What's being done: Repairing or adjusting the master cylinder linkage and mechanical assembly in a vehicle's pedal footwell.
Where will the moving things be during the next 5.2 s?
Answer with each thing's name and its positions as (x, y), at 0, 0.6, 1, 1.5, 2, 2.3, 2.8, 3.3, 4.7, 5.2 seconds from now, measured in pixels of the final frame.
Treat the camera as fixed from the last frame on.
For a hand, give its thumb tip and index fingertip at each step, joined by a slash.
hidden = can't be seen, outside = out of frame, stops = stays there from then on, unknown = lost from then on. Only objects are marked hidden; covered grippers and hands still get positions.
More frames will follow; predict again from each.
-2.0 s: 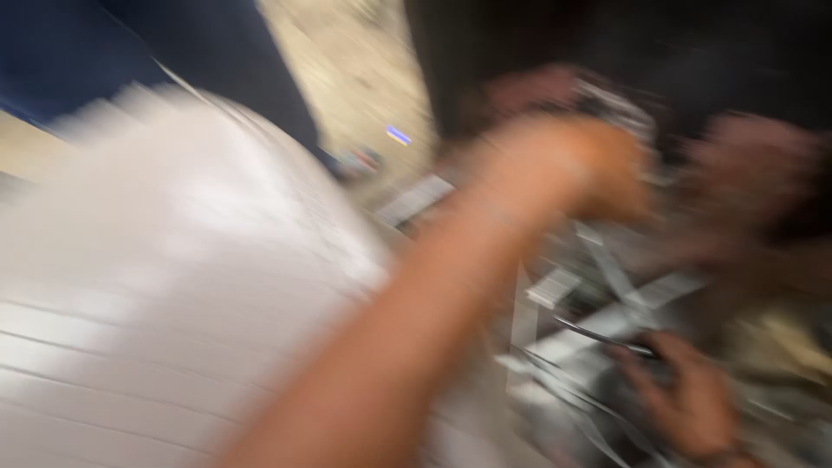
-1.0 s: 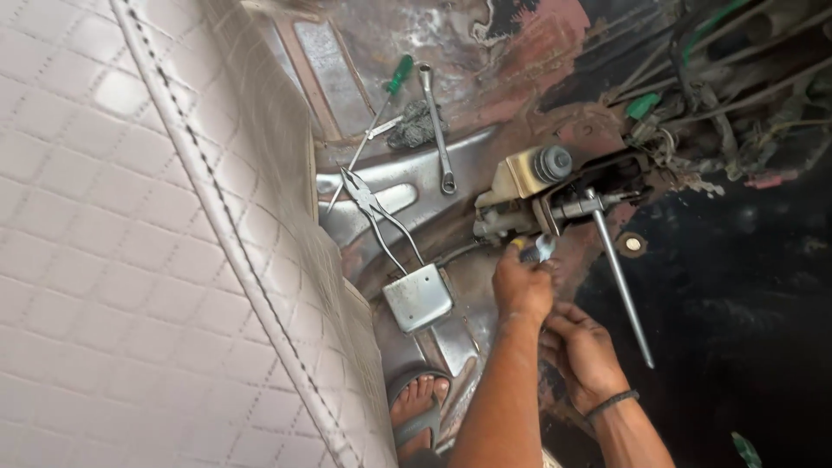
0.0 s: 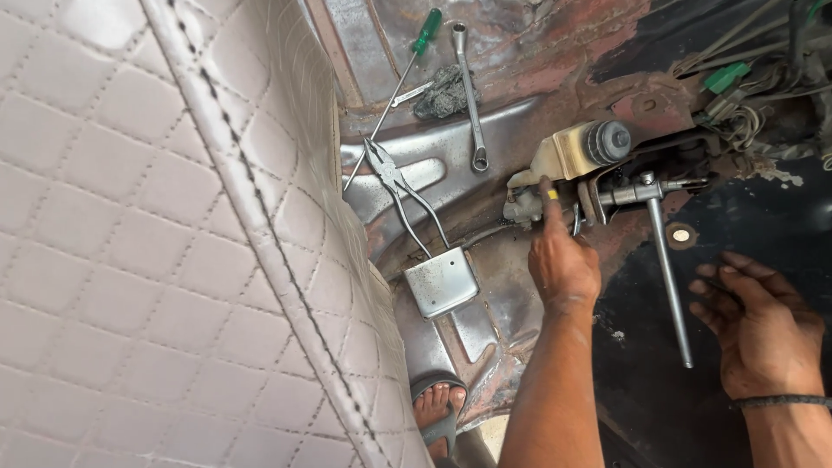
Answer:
sliding T-handle socket wrench: (666, 260) (666, 260) (664, 221) (657, 279) (675, 277) (647, 260) (645, 288) (645, 298) (658, 293) (658, 281)
small steel spanner: (576, 221) (585, 211) (583, 205) (583, 206) (580, 208) (581, 205) (582, 207) (583, 212) (589, 214) (592, 210)
left hand: (586, 249)/(542, 182) (586, 217)/(535, 178) (580, 205)/(535, 194) (578, 207)/(545, 199) (577, 212)/(539, 202) (579, 209)/(545, 196) (578, 212)/(544, 198) (583, 210)/(549, 202) (590, 215)/(561, 205) (593, 212)/(562, 208)
right hand: (734, 273)/(728, 260) (670, 232)/(682, 227) (655, 198)/(675, 186) (631, 182)/(647, 178) (650, 178)/(659, 186) (652, 171)/(652, 188) (656, 164)/(639, 198) (641, 168)/(632, 206) (639, 233)/(669, 229) (632, 256)/(636, 293)

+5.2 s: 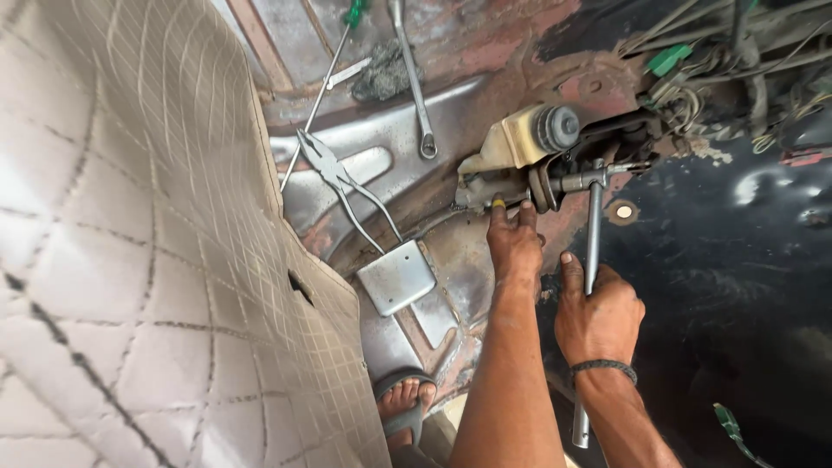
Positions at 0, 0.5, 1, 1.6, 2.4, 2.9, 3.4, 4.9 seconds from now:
sliding T-handle socket wrench: (590, 279) (588, 267) (587, 261) (597, 252) (599, 222) (591, 216) (585, 236) (580, 254)
small steel spanner: (529, 202) (527, 204) (525, 212) (541, 221) (534, 218) (532, 223) (533, 216) (532, 204)
left hand: (530, 205)/(500, 198) (528, 199)/(526, 205) (524, 230)/(484, 214) (574, 229)/(527, 221) (574, 229)/(546, 206) (568, 228)/(518, 219) (559, 223)/(517, 214) (553, 223)/(512, 212)
right hand: (566, 257)/(570, 293) (572, 249)/(582, 275) (568, 253)/(576, 280) (583, 254)/(592, 269) (590, 231)/(600, 235) (584, 229)/(591, 214) (559, 167)/(576, 163) (564, 145)/(563, 187)

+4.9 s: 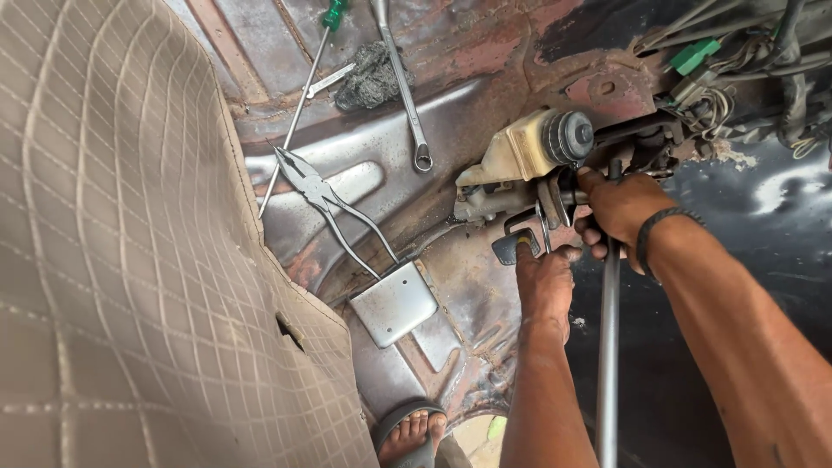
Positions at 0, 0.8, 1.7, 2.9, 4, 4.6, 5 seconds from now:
sliding T-handle socket wrench: (611, 299) (614, 310) (627, 326) (618, 240) (640, 265) (651, 294) (631, 313)
left hand: (572, 258)/(521, 241) (578, 253)/(529, 236) (577, 252)/(528, 235) (590, 253)/(569, 248) (587, 256)/(581, 234) (597, 252)/(574, 233) (598, 249)/(585, 227)
right hand: (582, 171)/(585, 221) (621, 201)/(639, 191) (607, 261)/(617, 233) (604, 263)/(631, 243) (581, 191)/(591, 201) (597, 172)/(608, 216) (581, 174)/(590, 219)

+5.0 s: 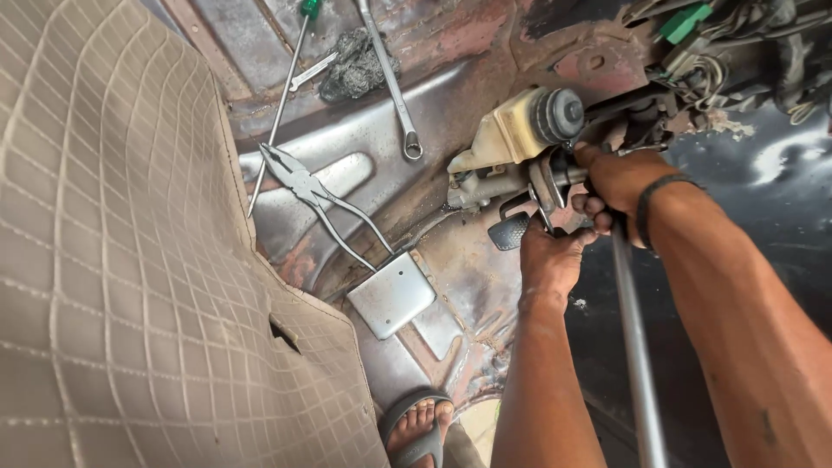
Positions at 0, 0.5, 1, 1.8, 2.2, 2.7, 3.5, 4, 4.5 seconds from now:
sliding T-handle socket wrench: (629, 292) (612, 304) (621, 254) (604, 200) (611, 232) (620, 275) (613, 291) (614, 277) (601, 246)
small steel spanner: (545, 220) (539, 224) (547, 219) (538, 220) (536, 223) (539, 217) (535, 214) (541, 213) (530, 211)
left hand: (595, 226)/(581, 203) (570, 222)/(564, 210) (547, 213)/(570, 204) (557, 212)/(556, 203) (571, 219)/(558, 212) (581, 231)/(555, 212) (588, 225)/(574, 209) (589, 234)/(554, 234) (566, 221)/(548, 207)
right hand: (575, 147)/(585, 194) (563, 161)/(609, 192) (562, 162)/(590, 192) (563, 167)/(581, 181) (575, 167)/(580, 184) (575, 163)/(586, 185) (572, 150)/(575, 184) (585, 215)/(598, 233) (591, 242)/(593, 231)

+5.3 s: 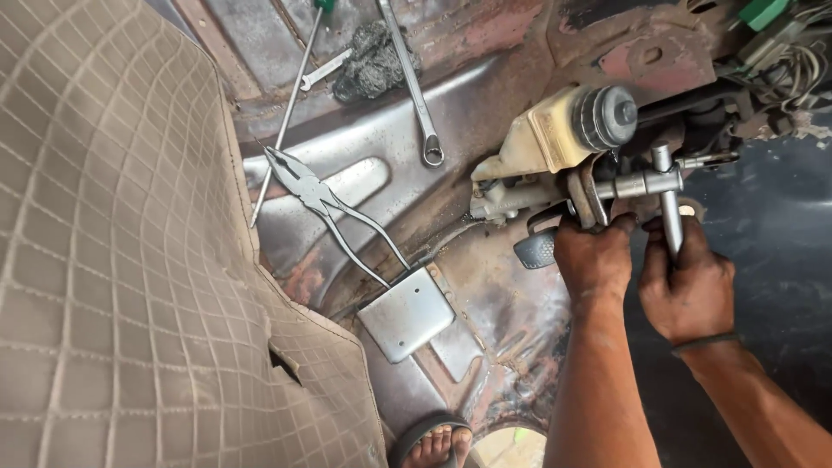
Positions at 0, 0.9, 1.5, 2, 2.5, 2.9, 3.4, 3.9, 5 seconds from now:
sliding T-handle socket wrench: (672, 227) (660, 230) (664, 210) (680, 274) (681, 296) (662, 299) (692, 316) (674, 314) (683, 258)
small steel spanner: (578, 218) (590, 214) (592, 207) (595, 216) (592, 211) (599, 210) (605, 214) stops
left hand: (633, 214)/(607, 206) (628, 219)/(638, 223) (632, 221)/(642, 229) (622, 229)/(624, 244) (625, 225)/(635, 242) (633, 217)/(636, 243) (644, 232)/(635, 225) (626, 223)/(630, 232) (630, 218)/(635, 216)
right hand: (657, 238)/(656, 225) (653, 264)/(657, 246) (658, 231)/(674, 198) (619, 183)/(636, 170) (629, 171)/(637, 205) (638, 160)/(635, 207) (619, 174)/(639, 221) (634, 232)/(662, 233) (662, 182)/(684, 175)

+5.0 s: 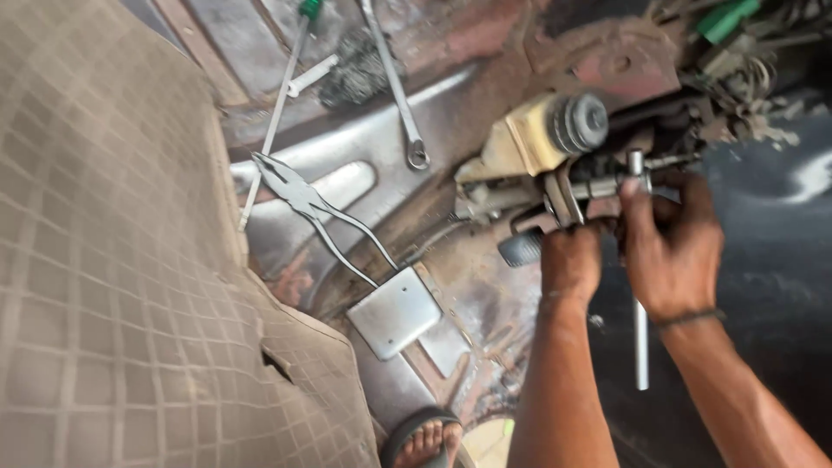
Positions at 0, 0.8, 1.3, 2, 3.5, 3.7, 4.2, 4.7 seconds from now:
sliding T-handle socket wrench: (640, 260) (651, 281) (636, 296) (647, 316) (626, 250) (630, 272) (692, 281) (668, 309)
left hand: (597, 221)/(603, 219) (593, 221)/(611, 224) (595, 220)/(602, 228) (589, 224)/(593, 235) (586, 207)/(594, 215) (588, 213)/(598, 227) (601, 219)/(608, 221) (610, 211)/(625, 226)
right hand: (621, 188)/(642, 182) (595, 173)/(611, 189) (597, 163)/(608, 220) (602, 157)/(642, 200) (616, 168)/(612, 192) (619, 163)/(626, 165) (611, 168)/(633, 172) (629, 156)/(631, 205)

